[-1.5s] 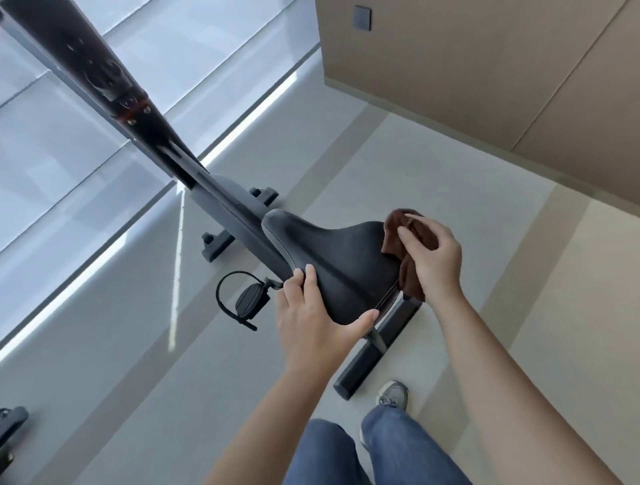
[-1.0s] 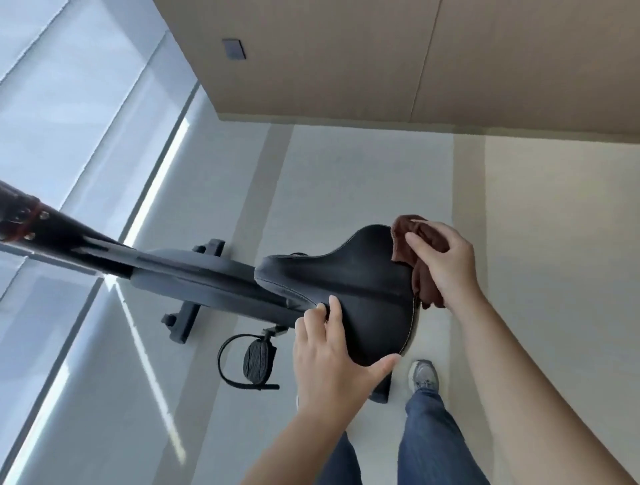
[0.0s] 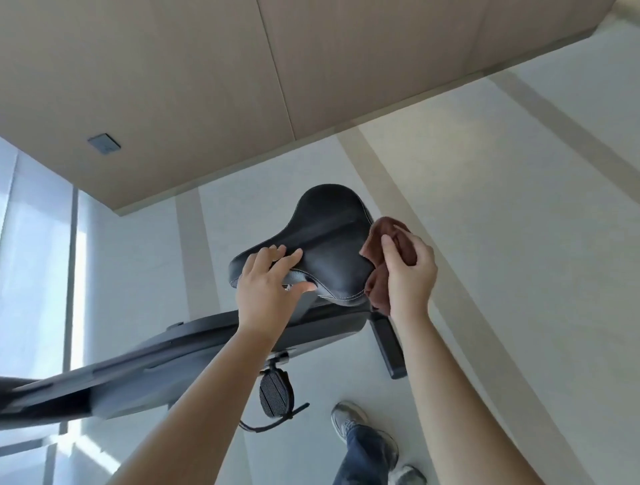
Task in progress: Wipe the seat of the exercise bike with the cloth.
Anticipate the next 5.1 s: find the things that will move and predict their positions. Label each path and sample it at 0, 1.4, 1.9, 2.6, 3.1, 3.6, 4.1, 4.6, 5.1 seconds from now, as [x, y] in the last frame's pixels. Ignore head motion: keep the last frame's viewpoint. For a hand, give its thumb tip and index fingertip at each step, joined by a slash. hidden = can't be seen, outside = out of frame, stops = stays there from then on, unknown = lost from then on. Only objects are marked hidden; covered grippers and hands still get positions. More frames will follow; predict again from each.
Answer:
brown cloth: [380, 258] [280, 277] [270, 287] [355, 300] [349, 275] [342, 244] [345, 239] [530, 244] outside
left hand: [312, 289]/[297, 257] [242, 329]/[235, 311] [234, 350]/[225, 332] [279, 344]/[271, 320] [313, 315]/[297, 282] [318, 261]/[297, 210] [325, 255]/[309, 215] [465, 236]/[459, 193] outside
right hand: [386, 236]/[391, 229] [272, 283]/[269, 273] [267, 295]/[266, 288] [351, 322]/[358, 318] [341, 264]/[345, 251] [336, 238]/[339, 225] [336, 238]/[340, 221] [513, 233]/[529, 211] outside

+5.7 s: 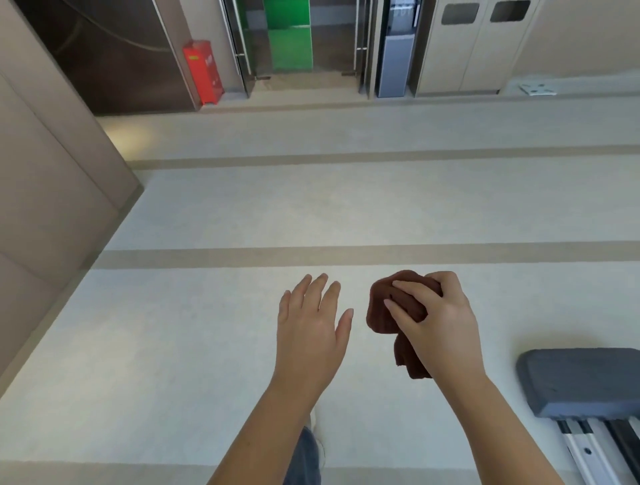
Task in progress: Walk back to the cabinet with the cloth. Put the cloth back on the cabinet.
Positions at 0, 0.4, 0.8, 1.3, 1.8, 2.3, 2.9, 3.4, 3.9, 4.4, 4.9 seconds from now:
brown cloth: [399, 310] [348, 150] [402, 100] [435, 58] [421, 14] [453, 1] outside outside outside outside outside
left hand: [343, 313]/[333, 289] [318, 175]/[314, 161] [375, 119]/[374, 108] [414, 73]/[413, 64] [404, 37]/[403, 31] [439, 12]/[438, 9] outside outside outside outside outside
right hand: [390, 301]/[395, 283] [349, 156]/[353, 146] [403, 108]/[407, 102] [431, 67]/[434, 62] [418, 23]/[420, 20] [451, 8]/[454, 5] outside outside outside outside outside

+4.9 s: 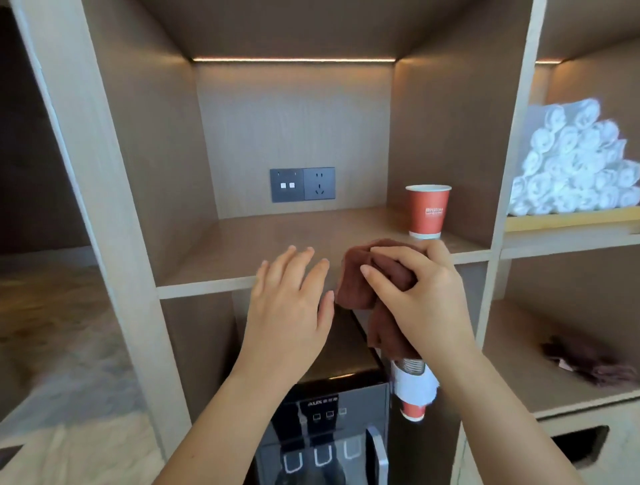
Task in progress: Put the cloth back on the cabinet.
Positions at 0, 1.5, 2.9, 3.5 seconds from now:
brown cloth: [374, 285] [307, 226] [199, 234] [207, 236]
left hand: [325, 295]/[321, 264] [273, 249]/[269, 233] [206, 268]/[196, 256] [233, 278]/[225, 257]
right hand: [367, 267]/[373, 249] [325, 254]/[308, 214] [190, 253]/[195, 216] [268, 255]/[272, 237]

